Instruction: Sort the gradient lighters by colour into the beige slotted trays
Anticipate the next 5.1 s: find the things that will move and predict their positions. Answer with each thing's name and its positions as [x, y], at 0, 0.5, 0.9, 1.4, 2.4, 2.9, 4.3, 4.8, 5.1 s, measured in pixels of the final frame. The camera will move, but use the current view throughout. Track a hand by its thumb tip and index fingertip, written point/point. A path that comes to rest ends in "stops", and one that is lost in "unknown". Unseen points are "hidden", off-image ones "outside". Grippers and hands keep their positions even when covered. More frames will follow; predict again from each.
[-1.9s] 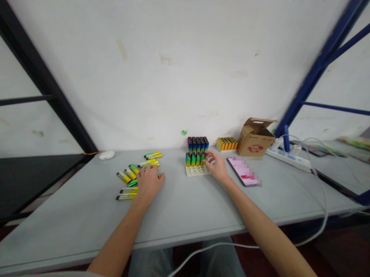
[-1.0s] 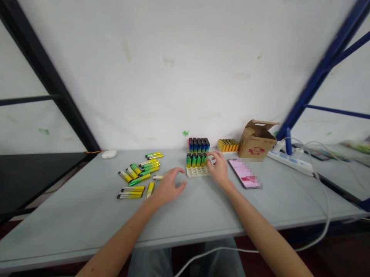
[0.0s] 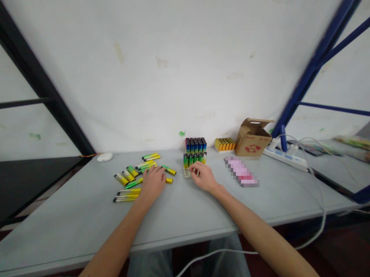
green-yellow gradient lighter: [169, 170] [170, 172] [169, 169] [183, 167] [199, 163] [201, 161] [199, 165] [198, 168] [198, 169]
left hand: [163, 174]/[166, 169] [165, 172]/[171, 169] [167, 170]/[170, 168] [183, 168]/[180, 158] [175, 175]/[173, 167] [172, 175]/[175, 174] stops
right hand: [193, 172]/[189, 173] [194, 172]/[189, 172] [194, 171]/[190, 171] [189, 172]/[185, 167] [196, 165]/[193, 159] [205, 153]/[196, 156] [201, 158]/[198, 162] [197, 161]/[194, 165] [196, 161]/[195, 167]

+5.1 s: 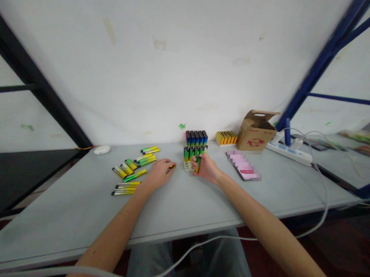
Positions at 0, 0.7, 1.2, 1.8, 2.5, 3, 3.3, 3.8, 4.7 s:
green-yellow gradient lighter: [198, 162] [201, 157] [202, 157] [207, 153] stops
left hand: [173, 168]/[176, 166] [173, 168]/[176, 166] [173, 168]/[176, 165] [172, 168]/[176, 165] [173, 168]/[174, 158] [165, 166]/[168, 161] [166, 166]/[170, 161] [169, 164]/[172, 159] [164, 162]/[162, 157]
right hand: [197, 155]/[195, 160] [201, 149]/[200, 161] [201, 154]/[202, 161] [212, 145]/[205, 152] [209, 148]/[207, 148] [209, 150]/[208, 147] [209, 151]/[207, 147] [210, 153]/[207, 145] [188, 179]/[185, 181]

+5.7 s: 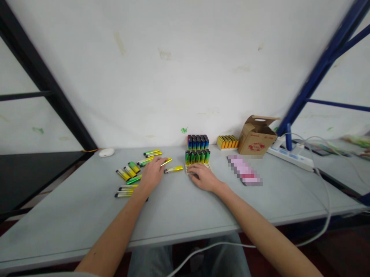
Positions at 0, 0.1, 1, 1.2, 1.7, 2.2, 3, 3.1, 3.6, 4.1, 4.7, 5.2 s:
green-yellow gradient lighter: [165, 162] [168, 161] [199, 165] [202, 159] [205, 157] [206, 161] [205, 160] [205, 160] [204, 161] stops
left hand: [164, 164]/[168, 160] [169, 163]/[171, 158] [184, 169]/[178, 154] [177, 172]/[176, 166] [169, 169]/[170, 169] [166, 167]/[168, 166] [166, 168]/[168, 167] [166, 168]/[169, 167] [167, 169]/[168, 167] stops
right hand: [191, 176]/[187, 174] [192, 175]/[187, 174] [192, 166]/[192, 161] [198, 158]/[199, 160] [200, 156]/[198, 153] [209, 149]/[206, 160] [205, 153]/[205, 163] [205, 153]/[205, 162] [203, 155]/[203, 165] [204, 155]/[206, 165] [203, 158]/[205, 164] [202, 156]/[203, 165]

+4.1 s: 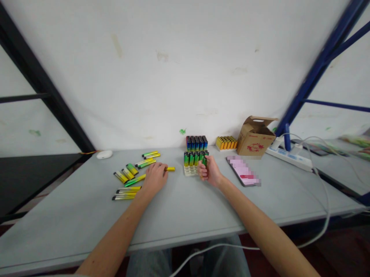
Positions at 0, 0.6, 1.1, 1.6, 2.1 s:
right hand: [203, 156]/[205, 166] [202, 159]/[203, 166] [200, 157]/[202, 166] [202, 159]/[199, 159] [196, 160]/[193, 159]

